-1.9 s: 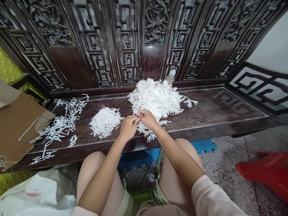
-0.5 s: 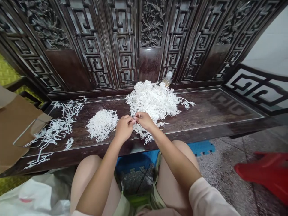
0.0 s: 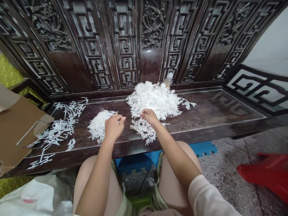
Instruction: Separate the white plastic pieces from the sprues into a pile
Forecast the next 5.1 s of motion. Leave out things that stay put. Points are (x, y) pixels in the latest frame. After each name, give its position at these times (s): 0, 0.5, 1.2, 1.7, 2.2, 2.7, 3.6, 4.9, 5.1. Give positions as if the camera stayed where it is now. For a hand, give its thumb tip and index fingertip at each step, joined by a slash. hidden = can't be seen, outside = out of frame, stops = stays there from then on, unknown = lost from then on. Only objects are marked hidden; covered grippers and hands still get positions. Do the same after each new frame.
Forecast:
white plastic sprue with branch-like pieces: (143, 128) (142, 130) (142, 130) (143, 130) (144, 131) (143, 135) (141, 134) (134, 130) (136, 129)
left hand: (125, 118)/(125, 122) (127, 117)/(126, 116) (130, 118)/(132, 121) (131, 118)/(133, 120) (115, 123)/(106, 120) (132, 123)/(133, 119) (71, 143)/(67, 139) (132, 119)/(134, 118) (127, 115)/(132, 116)
right hand: (141, 113)/(142, 115) (136, 118)/(137, 121) (133, 118)/(133, 114) (134, 118)/(135, 122) (140, 113)/(141, 118) (133, 120)/(134, 124) (132, 119)/(131, 122) (131, 125)/(130, 124) (133, 121)/(133, 122)

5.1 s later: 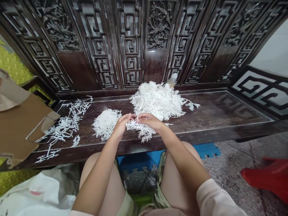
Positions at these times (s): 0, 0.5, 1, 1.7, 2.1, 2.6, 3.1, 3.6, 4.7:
white plastic sprue with branch-like pieces: (140, 128) (142, 121) (141, 122) (142, 124) (141, 122) (150, 116) (147, 122) (142, 121) (144, 121)
left hand: (132, 114)/(136, 116) (136, 119)/(137, 121) (136, 119)/(135, 124) (137, 119)/(137, 122) (135, 118)/(136, 124) (126, 117)/(125, 125) (111, 121)/(107, 125) (137, 116)/(138, 122) (106, 122)/(104, 121)
right hand: (137, 121)/(137, 121) (143, 116)/(142, 114) (137, 118)/(137, 118) (137, 120)/(137, 121) (138, 119)/(139, 121) (153, 112)/(150, 111) (141, 115)/(146, 117) (140, 119)/(140, 120) (143, 113)/(144, 115)

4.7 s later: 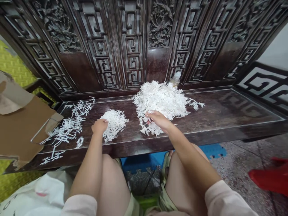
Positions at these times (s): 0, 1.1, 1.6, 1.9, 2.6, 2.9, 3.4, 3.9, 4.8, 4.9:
left hand: (108, 123)/(107, 123) (140, 116)/(141, 123) (137, 114)/(138, 120) (111, 108)/(114, 112) (129, 112)/(130, 115) (146, 120)/(143, 124) (144, 117)/(145, 125) (109, 117)/(108, 120) (151, 123)/(146, 111) (152, 124)/(149, 115)
right hand: (147, 114)/(147, 117) (143, 119)/(146, 120) (144, 120)/(144, 122) (150, 117)/(151, 118) (146, 115)/(147, 117) (144, 119)/(146, 120) (142, 119)/(144, 119) (149, 113)/(150, 116) (146, 113)/(143, 115) (147, 111)/(143, 115)

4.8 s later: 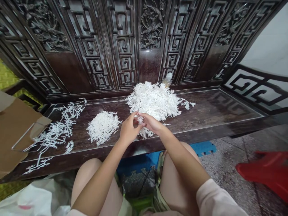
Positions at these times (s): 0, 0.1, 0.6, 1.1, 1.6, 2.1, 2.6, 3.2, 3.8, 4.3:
white plastic sprue with branch-like pieces: (141, 124) (142, 124) (139, 122) (141, 121) (140, 127) (139, 126) (139, 122) (140, 125) (146, 117) (146, 115)
left hand: (143, 124)/(139, 112) (144, 125)/(141, 116) (134, 116)/(135, 113) (136, 116)/(133, 114) (137, 118)/(136, 117) (130, 118)/(130, 120) (128, 115)/(132, 112) (139, 118)/(139, 121) (133, 117)/(131, 122) (125, 124)/(122, 125)
right hand: (138, 114)/(135, 116) (139, 112)/(136, 115) (135, 118)/(135, 118) (138, 113)/(138, 111) (137, 119)/(140, 123) (138, 123)/(142, 126) (140, 116)/(139, 120) (139, 117)/(140, 121) (149, 110)/(149, 113) (149, 107)/(149, 111)

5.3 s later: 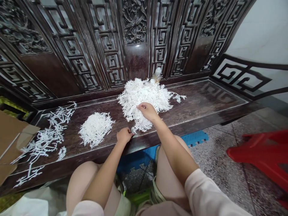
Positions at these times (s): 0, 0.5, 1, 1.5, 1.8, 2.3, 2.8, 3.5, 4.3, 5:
white plastic sprue with branch-like pieces: (140, 114) (142, 112) (137, 115) (130, 118) (129, 120) (128, 122) (127, 123) (127, 126) (132, 127) (127, 125)
left hand: (134, 133)/(131, 134) (129, 133)/(129, 134) (115, 121)/(114, 120) (126, 118)/(125, 113) (125, 118)/(124, 117) (124, 117)/(122, 118) (123, 118)/(122, 116) (125, 119)/(128, 125) (131, 121)/(130, 131) (125, 121)/(122, 130)
right hand: (137, 106)/(138, 110) (141, 103)/(142, 107) (136, 107)/(136, 110) (128, 116)/(126, 113) (125, 118)/(125, 115) (125, 119)/(124, 117) (125, 121)/(127, 124) (125, 122)/(128, 125) (129, 125)/(132, 128) (128, 122)/(130, 125)

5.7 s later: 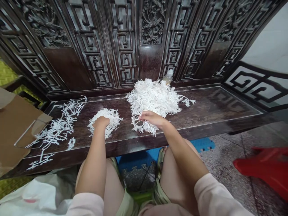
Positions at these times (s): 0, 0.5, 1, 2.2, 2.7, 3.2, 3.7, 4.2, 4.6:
white plastic sprue with branch-like pieces: (141, 122) (140, 122) (142, 121) (141, 121) (139, 121) (139, 121) (138, 123) (135, 121) (136, 120)
left hand: (109, 120)/(107, 120) (140, 121)/(138, 121) (141, 117)/(138, 125) (141, 120)/(140, 125) (134, 116)/(137, 119) (135, 115)/(135, 114) (136, 115)/(137, 120) (129, 112)/(129, 119) (128, 112)/(131, 115)
right hand: (139, 117)/(140, 121) (138, 116)/(139, 119) (138, 111)/(140, 116) (140, 109)/(139, 113) (137, 117)/(134, 113) (137, 118)/(138, 120) (136, 119)/(138, 121) (131, 117)/(133, 119) (137, 115)/(138, 119)

